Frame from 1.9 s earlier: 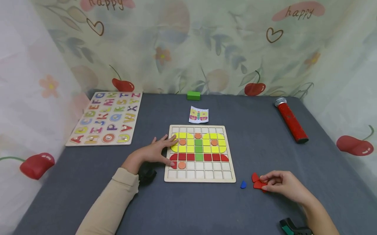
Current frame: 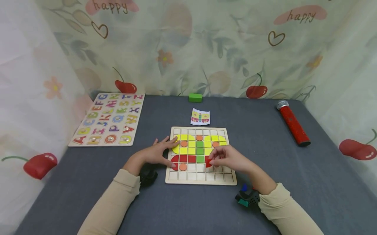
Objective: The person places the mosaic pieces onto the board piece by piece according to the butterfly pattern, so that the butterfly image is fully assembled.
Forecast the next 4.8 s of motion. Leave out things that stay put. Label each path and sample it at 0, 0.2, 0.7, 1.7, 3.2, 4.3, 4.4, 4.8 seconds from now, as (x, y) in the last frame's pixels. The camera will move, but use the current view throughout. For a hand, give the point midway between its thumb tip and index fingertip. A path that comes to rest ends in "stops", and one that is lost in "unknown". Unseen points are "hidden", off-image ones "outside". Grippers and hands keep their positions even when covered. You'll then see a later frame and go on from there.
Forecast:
red quarter-circle mosaic piece: (209, 163) (197, 162) (192, 167) stops
blue semicircle mosaic piece: (244, 187) (244, 187) (244, 187) (244, 187) (241, 186) (204, 167) (202, 167) (201, 166)
right hand: (209, 160) (198, 158) (191, 162) (220, 164) (239, 185) (204, 164) (202, 164) (201, 165)

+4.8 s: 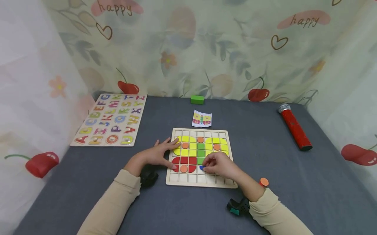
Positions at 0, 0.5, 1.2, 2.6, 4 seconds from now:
right hand: (202, 167) (200, 167) (205, 166) (259, 184) (256, 181)

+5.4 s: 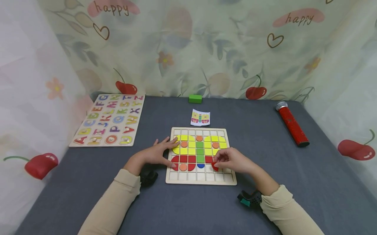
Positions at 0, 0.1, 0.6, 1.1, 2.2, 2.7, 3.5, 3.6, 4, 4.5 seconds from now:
orange round mosaic piece: (261, 175) (261, 175) (261, 175) (261, 175) (260, 174) (256, 172) (227, 166) (224, 166) (218, 168) (219, 168)
right hand: (214, 164) (211, 164) (209, 166) (217, 166) (259, 172) (254, 169) (225, 162) (222, 163) (218, 166) (239, 174)

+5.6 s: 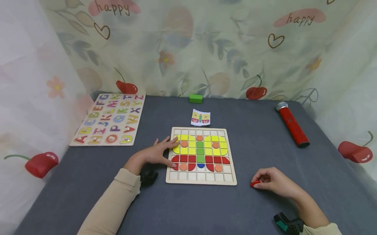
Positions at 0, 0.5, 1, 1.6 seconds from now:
red quarter-circle mosaic piece: (255, 183) (232, 169) (228, 168) (226, 168)
right hand: (250, 181) (229, 167) (225, 166) (223, 167)

